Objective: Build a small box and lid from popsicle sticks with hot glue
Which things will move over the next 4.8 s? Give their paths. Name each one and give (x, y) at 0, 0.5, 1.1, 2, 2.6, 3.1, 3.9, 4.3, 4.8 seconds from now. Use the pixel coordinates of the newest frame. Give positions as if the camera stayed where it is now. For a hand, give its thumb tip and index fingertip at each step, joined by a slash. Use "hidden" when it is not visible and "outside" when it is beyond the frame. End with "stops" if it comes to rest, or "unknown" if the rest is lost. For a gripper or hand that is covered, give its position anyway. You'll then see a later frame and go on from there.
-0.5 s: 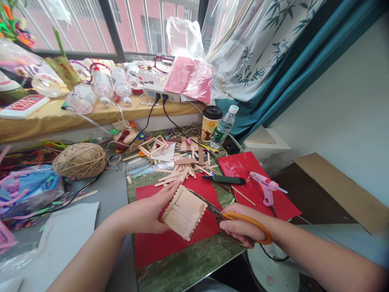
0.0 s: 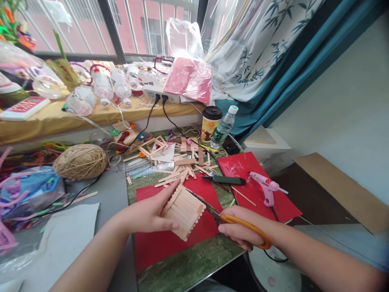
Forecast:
popsicle stick box: (184, 213) (182, 208) (180, 207) (176, 203) (164, 187) (146, 181) (184, 225) stops
orange-handled scissors: (221, 218) (219, 225) (221, 227) (229, 229) (237, 211) (210, 201) (210, 195) stops
left hand: (175, 226)/(178, 180) (177, 214)/(180, 177) (173, 216)/(178, 178) (167, 207)/(173, 177) (155, 183)/(158, 165) (149, 169)/(167, 171) (182, 206)/(183, 200) (177, 213)/(182, 218) (177, 212)/(182, 217)
right hand: (217, 232)/(228, 234) (215, 243)/(224, 237) (219, 242)/(224, 243) (244, 252)/(229, 248) (239, 225)/(239, 228) (214, 213)/(215, 201) (200, 205)/(200, 213) (195, 206)/(195, 215) (194, 208)/(194, 217)

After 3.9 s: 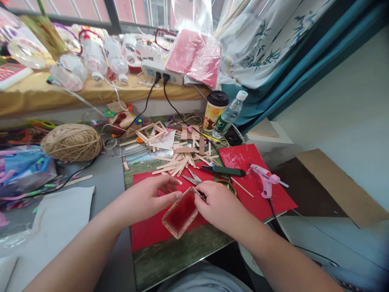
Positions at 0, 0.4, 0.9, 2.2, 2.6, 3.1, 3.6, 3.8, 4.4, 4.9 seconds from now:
popsicle stick box: (182, 213) (180, 213) (179, 213) (190, 188) (189, 187) (193, 184) (174, 174) (165, 165) (165, 165) (169, 169)
left hand: (181, 194)/(182, 188) (176, 200)/(181, 206) (175, 199)/(181, 204) (174, 201)/(191, 167) (181, 198)/(187, 165) (188, 198)/(179, 167) (174, 175)/(168, 157) (158, 162)/(169, 157) (151, 160)/(168, 158) (153, 162)/(171, 159)
right hand: (199, 193)/(199, 202) (194, 194)/(194, 203) (193, 196)/(193, 205) (196, 194)/(196, 165) (196, 192)/(195, 166) (200, 194)/(213, 168) (199, 193)/(198, 176) (213, 205)/(210, 194) (216, 203)/(212, 188) (213, 202)/(215, 185)

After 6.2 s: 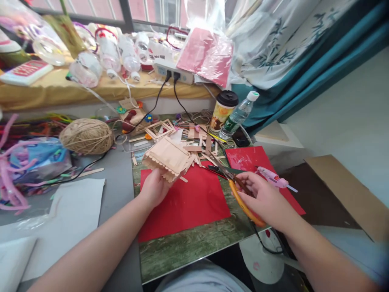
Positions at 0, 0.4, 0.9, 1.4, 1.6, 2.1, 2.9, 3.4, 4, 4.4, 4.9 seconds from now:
popsicle stick box: (167, 158) (168, 161) (179, 164) (180, 165) (181, 165) (181, 167) (186, 169) (185, 169) (184, 169) (175, 160) (177, 167)
orange-handled scissors: (232, 179) (227, 204) (212, 213) (207, 208) (208, 207) (209, 201) (203, 203) (204, 205) (214, 208) (217, 210) (211, 206)
left hand: (168, 165)/(173, 153) (164, 160)/(171, 156) (181, 178)/(167, 152) (183, 180)/(169, 153) (182, 181)/(170, 152) (185, 182)/(175, 154) (182, 187)/(177, 157) (179, 186)/(175, 156) (176, 184)/(176, 155) (173, 175)/(166, 150) (178, 168)/(178, 161)
right hand: (233, 192)/(234, 181) (239, 215)/(225, 221) (212, 223)/(215, 219) (205, 218)/(213, 214) (208, 219)/(214, 215) (207, 207)/(214, 213) (199, 203)/(202, 227) (199, 207)/(206, 229) (210, 210)/(220, 236) (216, 210)/(227, 241) (208, 224)/(202, 241)

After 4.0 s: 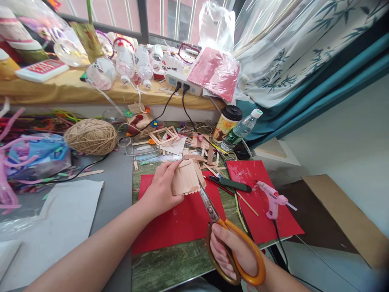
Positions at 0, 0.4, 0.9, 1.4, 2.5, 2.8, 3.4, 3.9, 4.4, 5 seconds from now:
popsicle stick box: (187, 178) (179, 168) (180, 175) (181, 177) (182, 171) (184, 173) (185, 173) stops
orange-handled scissors: (218, 222) (221, 224) (216, 220) (206, 221) (212, 213) (206, 207) (211, 206) (213, 204) stops
left hand: (178, 192)/(181, 163) (176, 183)/(171, 156) (182, 176)/(182, 169) (184, 181)/(185, 173) (179, 185)/(173, 158) (179, 188)/(177, 160) (179, 188)/(178, 161) (178, 189)/(179, 162) stops
right hand: (213, 224)/(222, 253) (220, 224)/(230, 259) (214, 239)/(205, 258) (211, 230)/(198, 246) (210, 215)/(208, 232) (203, 208)/(201, 222) (210, 207)/(204, 225) (212, 200)/(209, 223) (210, 202)/(212, 224) (208, 203)/(212, 226)

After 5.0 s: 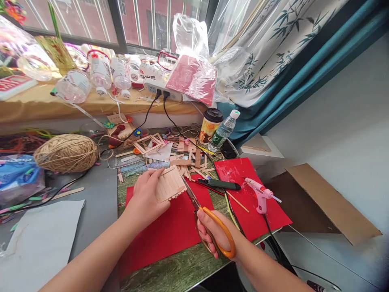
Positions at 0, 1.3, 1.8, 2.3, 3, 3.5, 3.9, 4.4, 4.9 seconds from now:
popsicle stick box: (171, 184) (183, 192) (179, 189) (170, 179) (169, 185) (170, 182) (173, 185) stops
orange-handled scissors: (201, 209) (242, 206) (233, 203) (239, 207) (210, 230) (203, 220) (203, 215) (210, 211) (212, 214)
left hand: (164, 197)/(165, 170) (166, 203)/(179, 180) (165, 202)/(173, 177) (165, 195)/(159, 167) (169, 186)/(167, 173) (171, 195)/(163, 168) (171, 199)/(166, 171) (169, 200)/(166, 173) (172, 201)/(168, 174)
right hand: (195, 208)/(202, 231) (247, 219)/(267, 217) (242, 215)/(252, 214) (230, 216)/(239, 221) (220, 253)/(201, 254) (200, 238)/(198, 240) (204, 223)/(200, 234) (210, 212)/(209, 235) (210, 210)/(213, 238)

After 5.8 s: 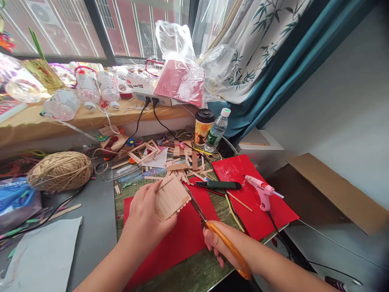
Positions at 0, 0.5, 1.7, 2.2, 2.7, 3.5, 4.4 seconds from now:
popsicle stick box: (172, 196) (168, 195) (168, 207) (159, 211) (143, 219) (139, 204) (137, 208)
orange-handled scissors: (207, 224) (212, 223) (206, 222) (200, 225) (172, 242) (175, 232) (177, 232)
left hand: (169, 211)/(162, 183) (169, 207)/(161, 181) (161, 208)/(162, 193) (158, 213)/(154, 205) (127, 203)/(126, 203) (141, 210)/(140, 194) (145, 212)/(146, 194)
right hand: (206, 231)/(211, 246) (219, 223)/(211, 249) (215, 206)/(210, 256) (206, 206)/(206, 260) (182, 225)/(173, 276) (184, 219)/(176, 258) (185, 223)/(182, 260)

